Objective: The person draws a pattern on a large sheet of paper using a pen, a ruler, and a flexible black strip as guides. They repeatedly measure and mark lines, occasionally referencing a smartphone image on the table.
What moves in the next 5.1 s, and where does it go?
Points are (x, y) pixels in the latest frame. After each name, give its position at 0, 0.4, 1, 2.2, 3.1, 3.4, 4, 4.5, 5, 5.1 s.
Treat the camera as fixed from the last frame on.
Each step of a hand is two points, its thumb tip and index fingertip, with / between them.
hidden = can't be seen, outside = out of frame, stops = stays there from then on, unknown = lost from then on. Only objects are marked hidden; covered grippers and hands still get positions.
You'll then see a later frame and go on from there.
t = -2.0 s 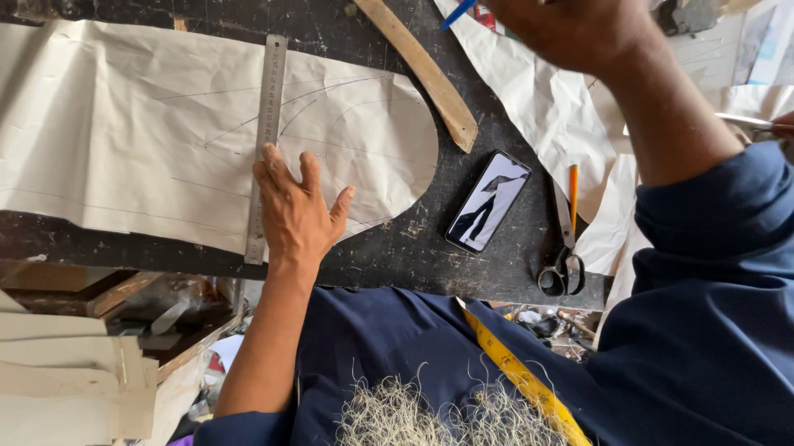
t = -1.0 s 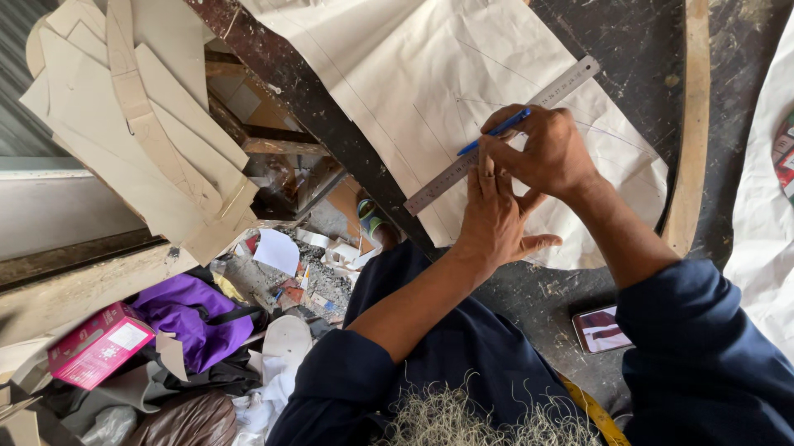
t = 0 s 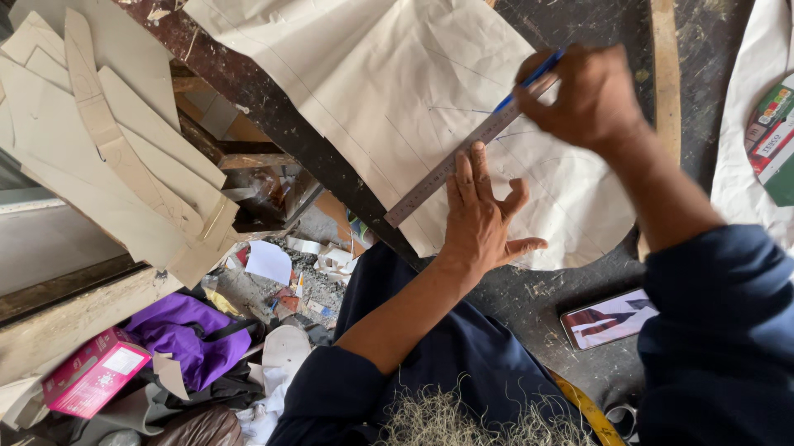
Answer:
blue ballpoint pen: (530, 81) (626, 90) outside hidden (538, 55) (536, 55) (544, 48) (439, 137) (511, 85) (571, 37)
steel ruler: (478, 140) (460, 155) (437, 136) (386, 11) (389, 20) stops
white card strip with a brown end: hidden hidden outside hidden (454, 117) (457, 117) (457, 121) (457, 137) stops
left hand: (545, 242)/(517, 176) (514, 222)/(498, 163) (449, 153)/(431, 113) (427, 39)/(425, 7) (433, 148)/(425, 146) (435, 148)/(426, 146) (458, 160)/(461, 139) (507, 232)/(497, 179) stops
right hand: (518, 83)/(525, 79) (602, 110)/(625, 88) (787, 332)/(793, 326) outside (508, 89)/(533, 79) (506, 90)/(531, 80) (519, 76)/(544, 58) (429, 140)/(434, 138) (497, 90)/(506, 86) (552, 40)/(557, 46)

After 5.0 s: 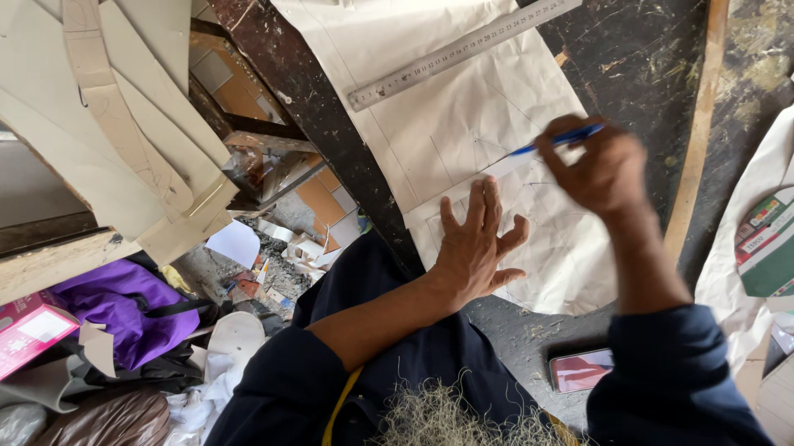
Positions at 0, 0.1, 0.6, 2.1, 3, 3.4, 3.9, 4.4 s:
blue ballpoint pen: (557, 139) (623, 110) (593, 117) (599, 90) (473, 163) (642, 96) (570, 93) (587, 83)
white card strip with a brown end: (493, 175) (492, 175) (489, 178) (487, 161) (488, 162) (488, 163) (485, 165) (479, 147)
left hand: (522, 273)/(519, 218) (523, 273)/(518, 217) (447, 209)/(440, 186) (468, 189)/(468, 167) (504, 237)/(472, 189) (507, 228)/(477, 170) (435, 188)/(431, 182) (428, 172)/(417, 172)
right hand: (543, 139)/(552, 138) (605, 108)/(607, 114) (551, 142)/(570, 131) (570, 109)/(582, 88) (455, 167)/(471, 155) (607, 94)/(618, 86) (546, 132)/(557, 117) (549, 108)/(575, 99)

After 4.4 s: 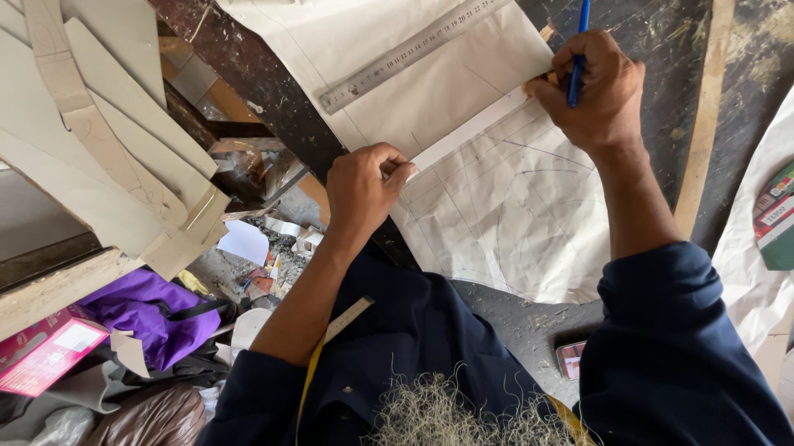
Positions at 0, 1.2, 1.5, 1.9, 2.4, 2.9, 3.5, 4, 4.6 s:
blue ballpoint pen: (578, 52) (582, 48) (561, 57) (432, 149) (572, 69) (547, 73) (560, 40) (532, 60) (532, 60)
white card strip with a brown end: (465, 134) (468, 135) (459, 140) (476, 131) (471, 136) (460, 144) (457, 117) (447, 128) (447, 129)
left hand: (414, 165)/(403, 166) (439, 179)/(448, 142) (449, 184)/(453, 144) (460, 212)/(458, 182) (452, 198)/(457, 151) (416, 183)/(414, 153) (401, 153)/(398, 149) (410, 153)/(401, 148) (408, 153)/(417, 134)
right hand: (538, 83)/(565, 71) (533, 85)/(567, 69) (538, 68)/(530, 52) (420, 140)/(411, 129) (554, 58)/(546, 48) (525, 108)/(538, 85) (519, 100)/(544, 51) (505, 103)/(520, 81) (508, 102)/(520, 82)

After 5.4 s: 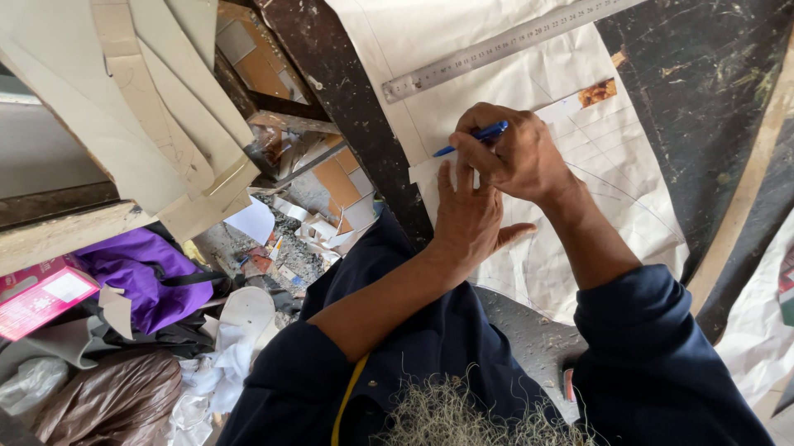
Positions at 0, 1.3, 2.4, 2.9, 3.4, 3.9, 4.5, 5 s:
blue ballpoint pen: (471, 139) (615, 61) outside outside (597, 431) stops
white card strip with a brown end: (514, 131) (502, 119) (494, 119) (491, 78) (485, 65) stops
left hand: (537, 232)/(486, 176) (442, 136)/(436, 132) (433, 144)/(466, 128) (406, 131)/(446, 112) (395, 124)/(436, 105) stops
right hand: (467, 135)/(473, 140) (574, 84)/(581, 86) outside outside/(620, 433) (600, 417)/(604, 412) stops

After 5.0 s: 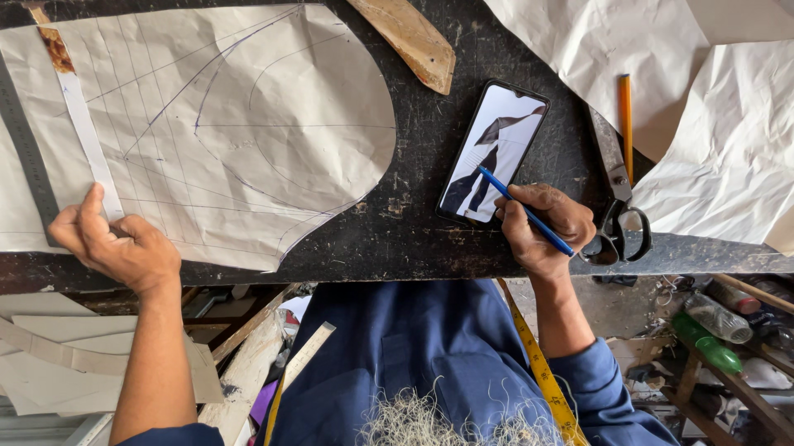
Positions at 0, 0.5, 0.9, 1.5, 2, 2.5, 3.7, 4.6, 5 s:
blue ballpoint pen: (527, 212) (525, 212) (525, 212) (525, 211) (525, 211) (525, 213) (566, 186) (145, 116) (102, 83)
white card strip with a brown end: (84, 130) (84, 129) (84, 129) (87, 131) (87, 130) (86, 129) (107, 129) (125, 110) (110, 141)
left hand: (120, 235)/(107, 194) (119, 236)/(107, 194) (119, 236)/(108, 196) (122, 235)/(108, 195) (123, 235)/(109, 195) (123, 235)/(110, 195) (139, 204)/(103, 172) (138, 185)/(136, 169) (144, 192)/(111, 148)
right hand: (511, 196)/(511, 188) (508, 197)/(508, 189) (507, 197)/(509, 188) (509, 196)/(509, 188) (508, 196)/(508, 187) (508, 197)/(508, 188) (564, 171)/(557, 165) (135, 129)/(114, 112) (102, 107)/(68, 86)

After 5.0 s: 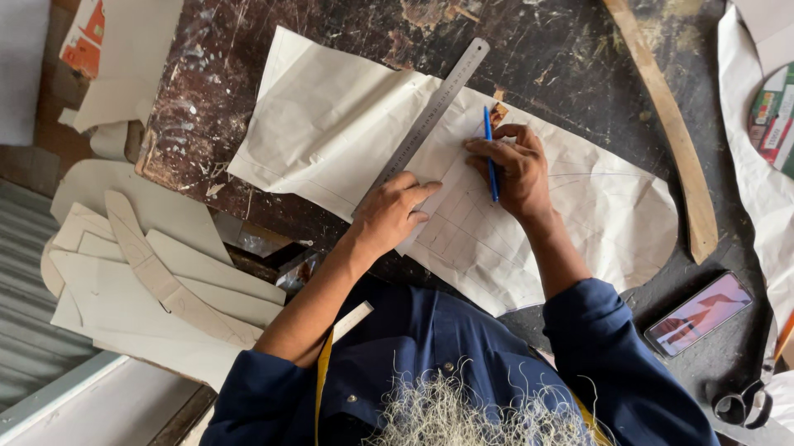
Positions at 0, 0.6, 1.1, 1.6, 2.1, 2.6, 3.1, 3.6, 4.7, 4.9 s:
blue ballpoint pen: (491, 154) (491, 153) (509, 149) (421, 213) (572, 286) (719, 356) (710, 344) (720, 371) (621, 308) (610, 278)
white card strip with a brown end: (449, 181) (450, 180) (453, 173) (454, 164) (458, 169) (466, 169) (457, 164) (424, 169) (432, 100) (451, 115)
left hand: (429, 219)/(440, 184) (429, 222)/(443, 183) (452, 232)/(439, 201) (510, 264)/(479, 209) (498, 269)/(478, 210) (466, 239)/(459, 207) (439, 222)/(437, 203) (428, 202)/(420, 185) (425, 150)/(399, 111) (429, 153)/(416, 121)
right hand: (468, 161)/(469, 143) (465, 162)/(470, 143) (480, 146)/(476, 144) (409, 225)/(414, 213) (525, 80)/(534, 64) (714, 352)/(712, 330) (719, 347)/(715, 325) (712, 365)/(729, 351) (598, 295)/(618, 308) (578, 272)/(636, 278)

